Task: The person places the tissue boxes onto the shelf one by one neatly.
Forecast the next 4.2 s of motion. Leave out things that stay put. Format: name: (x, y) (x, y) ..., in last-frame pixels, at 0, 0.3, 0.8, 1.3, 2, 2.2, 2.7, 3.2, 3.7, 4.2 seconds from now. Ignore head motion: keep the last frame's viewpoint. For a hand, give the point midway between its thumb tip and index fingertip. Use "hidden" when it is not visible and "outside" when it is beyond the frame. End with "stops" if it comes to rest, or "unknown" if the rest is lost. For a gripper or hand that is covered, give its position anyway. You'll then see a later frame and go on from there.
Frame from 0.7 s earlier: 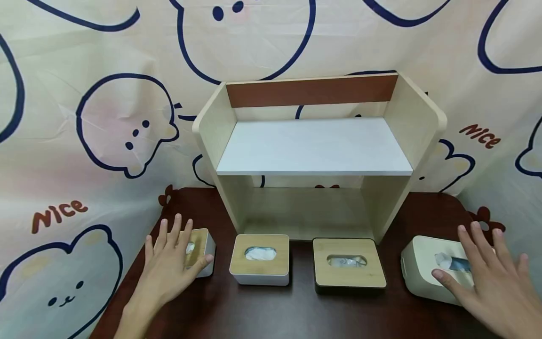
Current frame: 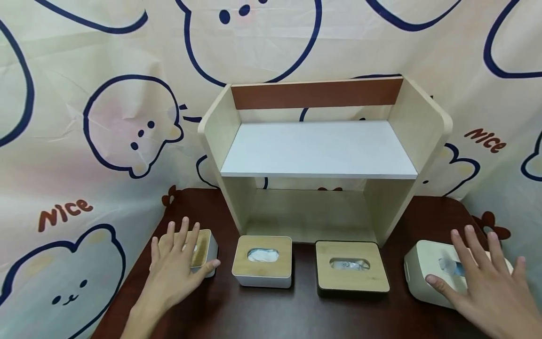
left hand: (203, 241) (207, 241) (226, 247) (252, 254) (288, 261) (300, 265) (323, 275) (318, 275) stops
right hand: (435, 251) (433, 254) (416, 260) (396, 265) (376, 273) (372, 274) (367, 277) (369, 279) stops

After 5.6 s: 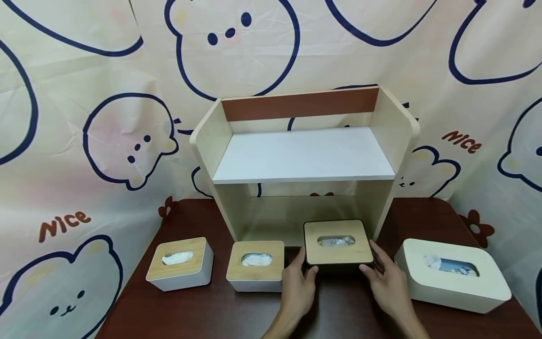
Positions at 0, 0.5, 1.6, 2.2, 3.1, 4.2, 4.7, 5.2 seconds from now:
black tissue box with wooden lid: (338, 247) (338, 238) (334, 228) stops
left hand: (305, 255) (306, 245) (305, 232) (303, 228) (306, 225) (238, 247) (231, 263) (233, 269)
right hand: (361, 252) (360, 243) (356, 232) (355, 229) (350, 228) (285, 257) (276, 268) (274, 272)

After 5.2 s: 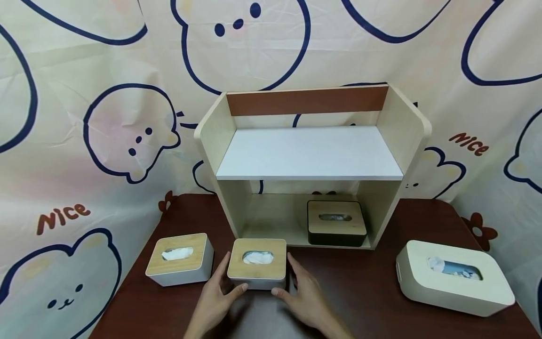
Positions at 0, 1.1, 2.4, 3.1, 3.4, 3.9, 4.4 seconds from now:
small white tissue box with wooden lid: (257, 264) (266, 246) (271, 221) stops
left hand: (234, 267) (239, 250) (247, 222) (246, 223) (242, 227) (225, 243) (179, 252)
right hand: (275, 270) (284, 249) (287, 223) (287, 222) (287, 226) (274, 241) (247, 249)

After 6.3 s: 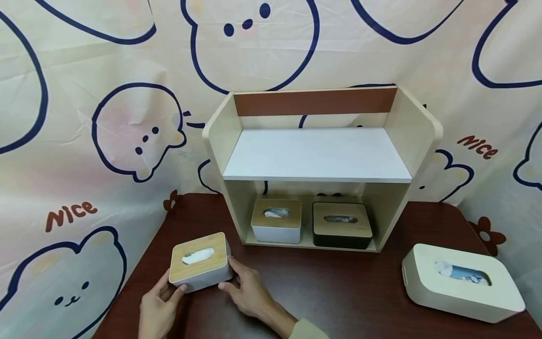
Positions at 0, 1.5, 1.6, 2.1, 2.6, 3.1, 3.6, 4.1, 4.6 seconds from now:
taller white tissue box with wooden lid: (201, 262) (249, 253) (251, 251) (266, 231) (268, 209) (266, 184) (263, 161) (266, 145) (265, 143)
left hand: (172, 277) (216, 265) (219, 262) (231, 239) (229, 213) (225, 188) (224, 163) (231, 145) (230, 141)
right hand: (218, 269) (271, 257) (276, 255) (291, 238) (297, 214) (297, 192) (294, 167) (292, 148) (289, 143)

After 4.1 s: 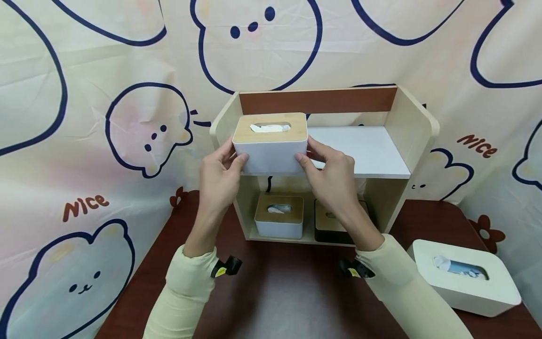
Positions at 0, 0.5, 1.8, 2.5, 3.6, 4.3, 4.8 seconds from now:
left hand: (237, 142) (235, 138) (249, 181) (289, 223) (353, 252) (394, 262) (412, 265)
right hand: (295, 144) (292, 141) (306, 186) (334, 226) (387, 255) (481, 272) unknown

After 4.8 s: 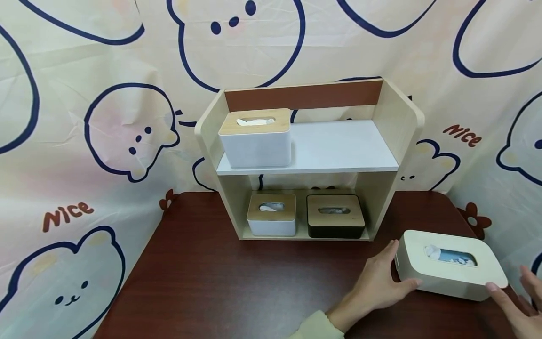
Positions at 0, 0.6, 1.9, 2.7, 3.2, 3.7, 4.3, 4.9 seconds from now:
long cream tissue box: (451, 264) (453, 264) (448, 269) (402, 261) (366, 252) (343, 249) (332, 243) (332, 226)
left hand: (403, 257) (409, 259) (401, 260) (357, 254) (323, 251) (301, 249) (289, 245) (286, 229)

